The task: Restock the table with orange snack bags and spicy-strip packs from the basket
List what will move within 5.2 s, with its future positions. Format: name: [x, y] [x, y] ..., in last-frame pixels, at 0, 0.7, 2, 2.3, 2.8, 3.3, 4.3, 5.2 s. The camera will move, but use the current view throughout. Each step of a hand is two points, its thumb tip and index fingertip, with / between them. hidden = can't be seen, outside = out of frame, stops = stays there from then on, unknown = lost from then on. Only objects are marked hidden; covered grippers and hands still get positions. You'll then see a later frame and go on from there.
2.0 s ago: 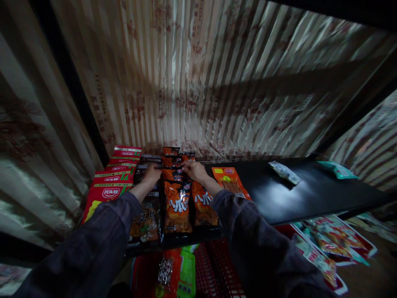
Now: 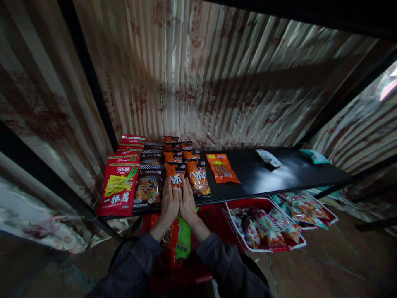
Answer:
left hand: [174, 188]/[170, 179] [168, 205]/[169, 192] [117, 199]/[114, 187] [115, 196]/[111, 186] [118, 195]/[117, 184] [140, 200]/[141, 186] [144, 192]/[145, 182] [148, 197]/[147, 185]
right hand: [180, 189]/[182, 177] [176, 188]/[180, 175] [137, 197]/[138, 183] [125, 189]/[129, 179] [124, 188]/[127, 178] [150, 198]/[152, 184] [150, 192]/[152, 181] [152, 193]/[150, 180]

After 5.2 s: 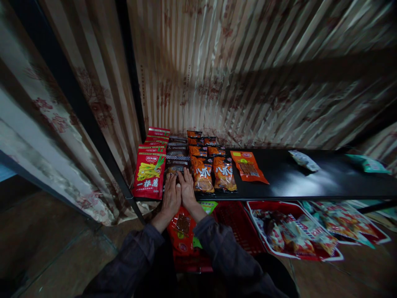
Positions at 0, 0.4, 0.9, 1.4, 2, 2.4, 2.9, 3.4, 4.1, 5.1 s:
left hand: [178, 187]/[176, 176] [177, 187]/[175, 177] [159, 200]/[162, 190] [167, 202]/[170, 191] [169, 198]/[175, 188] [186, 195]/[192, 183] [190, 195]/[193, 183] [190, 195]/[194, 184] [171, 193]/[174, 180] [164, 187]/[167, 178]
right hand: [179, 183]/[177, 171] [180, 183]/[177, 172] [189, 196]/[183, 181] [193, 207]/[184, 190] [201, 192]/[202, 179] [204, 184]/[213, 173] [204, 184]/[208, 172] [202, 184]/[207, 171] [176, 177]/[174, 168] [175, 185]/[170, 176]

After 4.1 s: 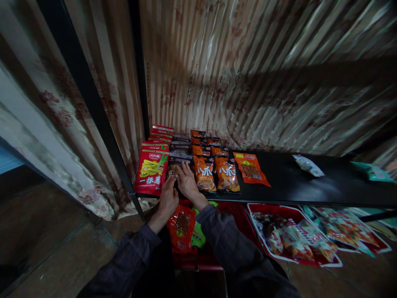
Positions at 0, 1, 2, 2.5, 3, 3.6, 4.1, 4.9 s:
left hand: [173, 191]/[177, 178] [167, 184]/[170, 176] [183, 190]/[186, 182] [211, 201]/[213, 192] [227, 192]/[226, 183] [229, 178]/[220, 169] [229, 175]/[219, 167] [228, 174]/[218, 168]
right hand: [179, 175]/[177, 166] [178, 183]/[173, 174] [186, 189]/[182, 176] [216, 198]/[210, 186] [239, 186]/[238, 177] [240, 177]/[239, 171] [236, 173]/[234, 169] [236, 172]/[234, 169]

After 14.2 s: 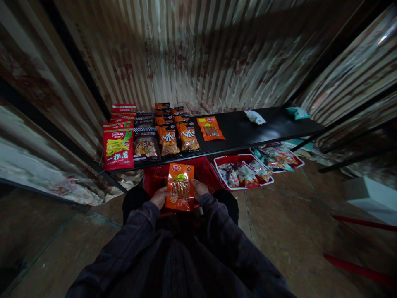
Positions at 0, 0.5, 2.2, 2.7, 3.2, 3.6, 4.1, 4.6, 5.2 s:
orange spicy-strip pack: [180, 188] [177, 185] [180, 185] [182, 182] [183, 189] [184, 189] [182, 188] [182, 185] [184, 180]
left hand: [174, 195]/[175, 189] [171, 192]/[172, 186] [175, 199]/[176, 188] [182, 201]/[185, 189] [172, 186]/[171, 183] [175, 180]/[173, 181] [174, 179]/[172, 181] [173, 177]/[171, 178] [175, 183]/[174, 183]
right hand: [190, 180]/[189, 180] [187, 190]/[188, 186] [186, 191]/[185, 181] [182, 184]/[180, 180] [192, 186]/[190, 185] [192, 186]/[190, 185] [193, 179]/[190, 179] [193, 176]/[191, 175] [195, 170]/[192, 170]

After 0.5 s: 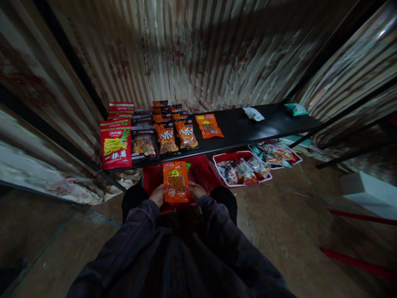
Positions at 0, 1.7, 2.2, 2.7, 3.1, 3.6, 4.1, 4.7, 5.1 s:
orange spicy-strip pack: [176, 183] [178, 183] [181, 180] [182, 187] [183, 187] [181, 186] [181, 183] [183, 178] [184, 176]
left hand: [170, 190]/[171, 184] [174, 197]/[175, 187] [181, 199]/[184, 187] [171, 184]/[170, 182] [174, 178]/[172, 179] [173, 178]/[171, 179] [171, 175]/[170, 177] [174, 182]/[173, 181] [175, 183]/[174, 180]
right hand: [186, 188]/[186, 184] [185, 189]/[184, 179] [181, 182]/[179, 178] [191, 184]/[189, 183] [191, 184]/[189, 183] [192, 177]/[189, 177] [191, 174]/[190, 173] [193, 168]/[190, 168] [195, 167]/[191, 166]

